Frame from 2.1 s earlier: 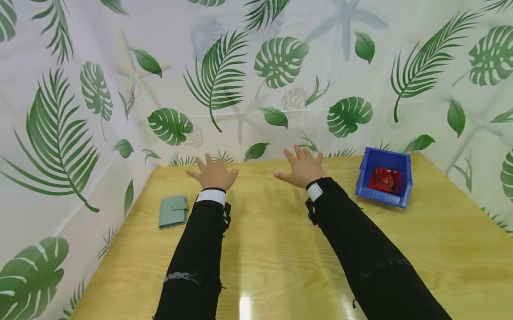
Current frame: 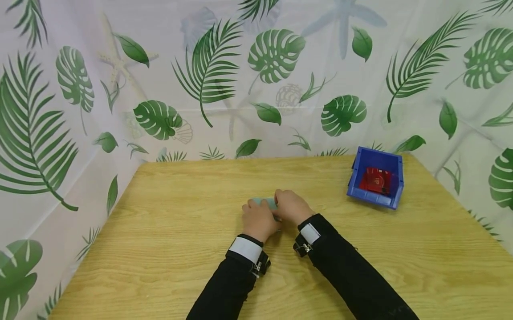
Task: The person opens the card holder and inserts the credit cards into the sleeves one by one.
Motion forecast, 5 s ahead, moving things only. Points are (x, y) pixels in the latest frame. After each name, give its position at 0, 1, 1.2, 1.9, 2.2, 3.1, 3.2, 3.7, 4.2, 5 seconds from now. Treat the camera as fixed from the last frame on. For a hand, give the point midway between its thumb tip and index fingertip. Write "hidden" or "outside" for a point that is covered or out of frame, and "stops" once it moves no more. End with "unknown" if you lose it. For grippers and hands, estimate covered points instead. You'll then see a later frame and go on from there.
mint green card holder: (265, 205) (260, 201) (259, 202) (272, 209) (271, 208) (265, 214) (264, 214) (254, 213) stops
left hand: (279, 210) (278, 210) (277, 210) (280, 210) (280, 210) (265, 202) (258, 206) (236, 216) (236, 218) (274, 199)
right hand: (280, 204) (279, 208) (278, 207) (302, 202) stops

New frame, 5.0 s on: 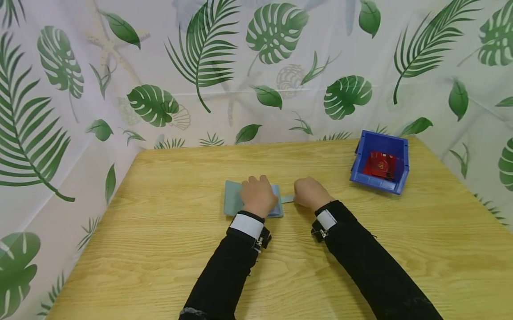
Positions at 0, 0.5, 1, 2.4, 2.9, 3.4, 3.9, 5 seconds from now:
left hand: (276, 187) (278, 189) (276, 187) (242, 199) (242, 201) (267, 189) (275, 190) (248, 194)

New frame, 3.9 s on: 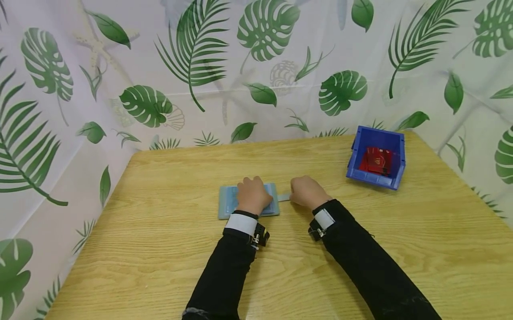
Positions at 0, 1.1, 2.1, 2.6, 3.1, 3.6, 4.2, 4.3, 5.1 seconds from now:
red credit card with black stripe: (378, 160) (378, 160) (378, 160) (378, 160) (378, 160) (373, 153) stops
left hand: (271, 189) (244, 193) stops
right hand: (299, 193) (299, 193) (300, 192) (326, 159) (366, 142) (367, 166) stops

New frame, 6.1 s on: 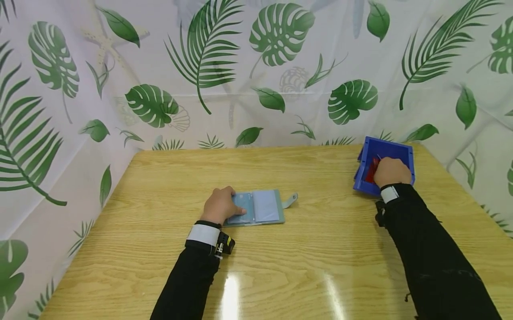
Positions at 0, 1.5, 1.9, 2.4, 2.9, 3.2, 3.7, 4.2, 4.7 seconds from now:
red credit card with black stripe: (378, 161) (268, 171) (252, 170) (243, 192) (242, 197) (240, 198) (243, 199) (245, 200) (255, 205)
left hand: (249, 199) (270, 171) (256, 171) (247, 189) (246, 194) (245, 196) (246, 195) (247, 197) (256, 195)
right hand: (380, 174) (277, 169) (277, 171) (275, 202) stops

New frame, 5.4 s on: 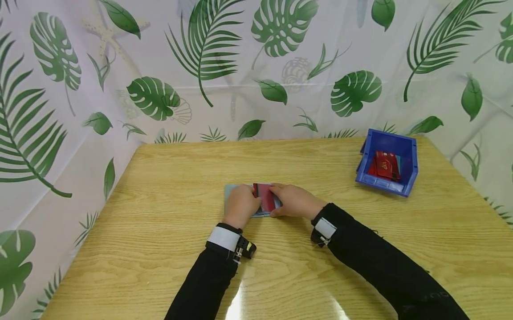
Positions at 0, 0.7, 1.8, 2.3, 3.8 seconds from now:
mint green card holder: (256, 202) (256, 201) (262, 200) (269, 202) (273, 197)
red credit card with black stripe: (264, 197) (265, 198) (273, 197) (278, 195) (261, 194)
left hand: (266, 196) (266, 192) (250, 195) (259, 196) (262, 198)
right hand: (277, 197) (277, 197) (282, 193) (282, 182) (266, 197)

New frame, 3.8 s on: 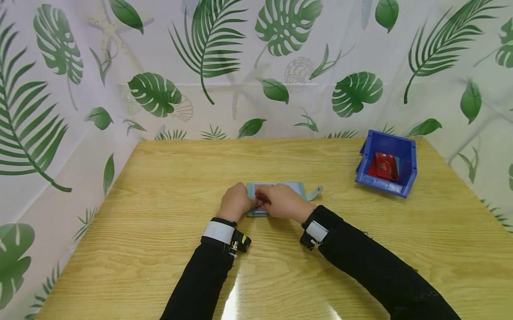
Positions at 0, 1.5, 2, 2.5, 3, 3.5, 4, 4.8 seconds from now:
red credit card with black stripe: (386, 166) (386, 166) (378, 160) (378, 153) (383, 134) (336, 137) (292, 190) (285, 200)
right hand: (267, 196) (380, 151) (377, 168) (384, 163) (392, 137) (345, 132) (298, 179) (289, 188)

